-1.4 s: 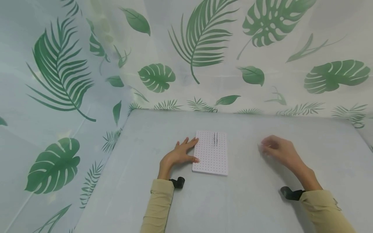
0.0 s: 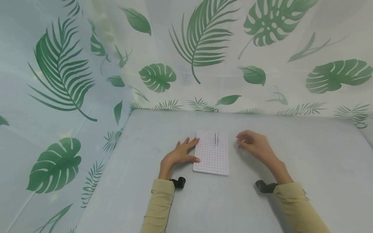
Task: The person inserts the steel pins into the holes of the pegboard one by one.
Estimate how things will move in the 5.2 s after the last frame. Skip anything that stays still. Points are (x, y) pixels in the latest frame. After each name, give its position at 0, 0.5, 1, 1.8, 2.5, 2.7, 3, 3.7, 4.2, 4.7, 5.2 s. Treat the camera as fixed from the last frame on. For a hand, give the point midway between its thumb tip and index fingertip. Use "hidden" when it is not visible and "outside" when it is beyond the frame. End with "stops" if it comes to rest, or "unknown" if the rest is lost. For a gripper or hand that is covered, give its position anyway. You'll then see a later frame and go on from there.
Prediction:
thin steel pin: (237, 140) (231, 140) (222, 140) (218, 140) (218, 141) (216, 142) stops
right hand: (244, 141) (237, 140) (229, 139) (226, 141) (225, 142) (224, 143) (222, 142) (230, 143) (242, 145) (255, 148) (263, 149)

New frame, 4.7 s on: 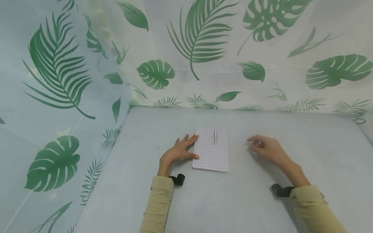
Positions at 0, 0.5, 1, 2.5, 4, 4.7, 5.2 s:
thin steel pin: (260, 146) (260, 146) (260, 146) (264, 145) (245, 139) (231, 134) (222, 135)
right hand: (255, 144) (263, 146) (269, 147) (270, 144) (251, 139) (237, 134) (229, 135)

